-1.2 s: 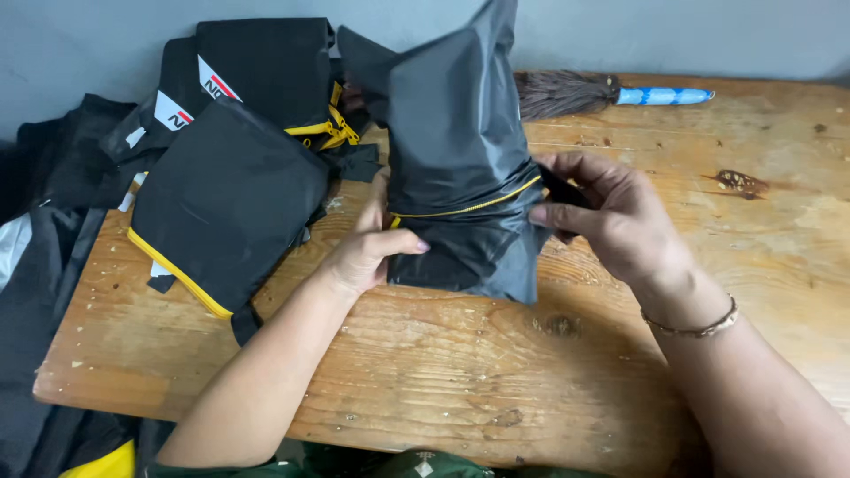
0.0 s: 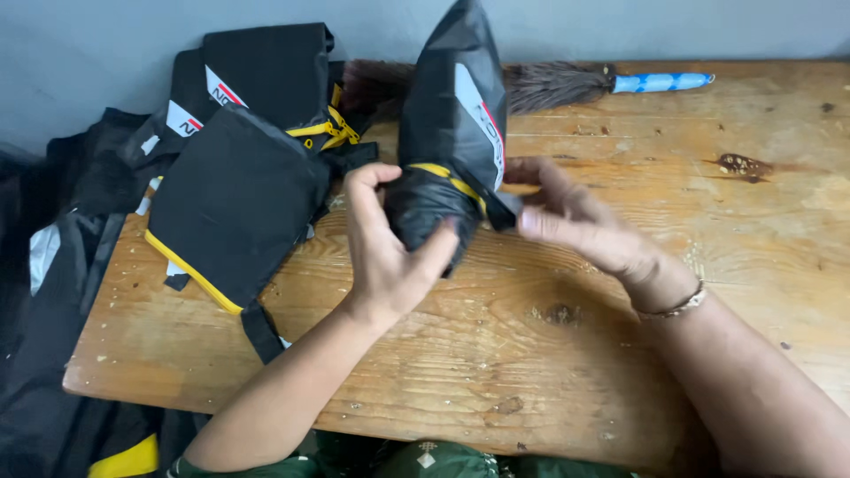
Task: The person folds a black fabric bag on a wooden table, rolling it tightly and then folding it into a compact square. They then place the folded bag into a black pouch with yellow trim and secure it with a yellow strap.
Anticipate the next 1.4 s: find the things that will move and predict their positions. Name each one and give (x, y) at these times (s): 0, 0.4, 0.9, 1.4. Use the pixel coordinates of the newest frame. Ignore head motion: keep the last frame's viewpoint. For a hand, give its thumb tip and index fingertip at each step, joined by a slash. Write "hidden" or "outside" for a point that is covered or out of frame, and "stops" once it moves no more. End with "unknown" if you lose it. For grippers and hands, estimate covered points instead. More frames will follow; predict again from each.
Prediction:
black fabric bag with yellow trim and white logo: (449, 143) (452, 176) (447, 178) (463, 179)
left hand: (442, 224)/(394, 176) (405, 221)/(392, 206) (431, 263)/(449, 205) (422, 288)/(440, 202)
right hand: (511, 215)/(499, 165) (484, 283)/(498, 169) (513, 254)/(500, 200) (487, 292)/(473, 177)

